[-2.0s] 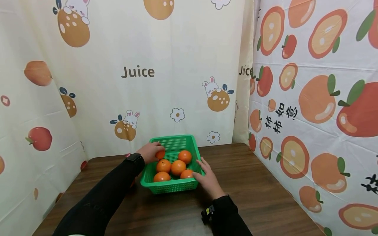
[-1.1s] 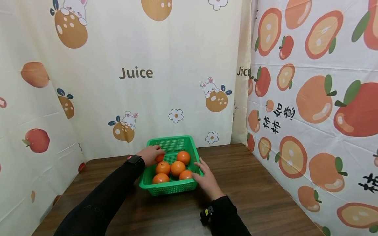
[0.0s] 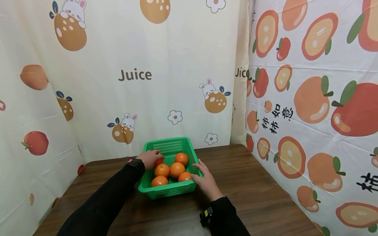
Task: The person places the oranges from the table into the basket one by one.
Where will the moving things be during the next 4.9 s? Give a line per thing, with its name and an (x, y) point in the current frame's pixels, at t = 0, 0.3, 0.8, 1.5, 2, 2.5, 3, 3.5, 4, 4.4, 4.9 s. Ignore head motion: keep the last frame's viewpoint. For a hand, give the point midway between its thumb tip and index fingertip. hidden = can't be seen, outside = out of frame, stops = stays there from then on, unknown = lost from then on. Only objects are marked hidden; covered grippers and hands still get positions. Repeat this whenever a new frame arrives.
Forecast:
left hand: (160, 162) (160, 163) (160, 164) (158, 161) (149, 170) (147, 187) (148, 207) (139, 207) (129, 180) (130, 177) (132, 182)

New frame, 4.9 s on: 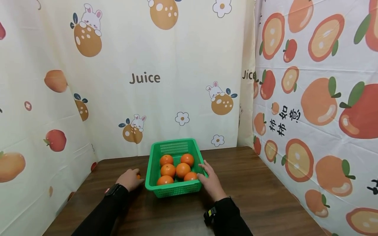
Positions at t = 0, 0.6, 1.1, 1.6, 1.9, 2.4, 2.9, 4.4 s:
orange: (134, 179) (134, 179) (134, 179) (134, 179) (134, 180) (134, 179) (134, 180) (137, 160)
left hand: (140, 180) (140, 183) (139, 185) (139, 186) (139, 186) (139, 185) (138, 185) (140, 165)

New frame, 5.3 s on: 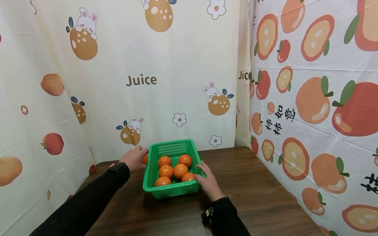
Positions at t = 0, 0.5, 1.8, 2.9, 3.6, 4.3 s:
orange: (142, 159) (149, 155) (161, 145) (169, 146) (172, 147) (175, 151)
left hand: (148, 161) (153, 157) (164, 147) (173, 147) (176, 150) (178, 153)

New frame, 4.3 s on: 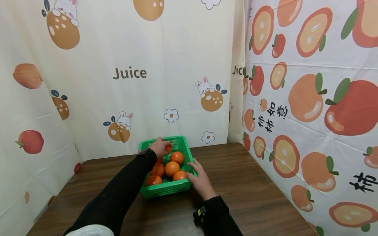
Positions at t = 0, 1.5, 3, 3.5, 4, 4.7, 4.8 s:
orange: (167, 148) (167, 152) hidden hidden (164, 156) stops
left hand: (169, 150) (170, 152) (171, 154) (172, 155) (170, 158) (157, 160) (154, 163)

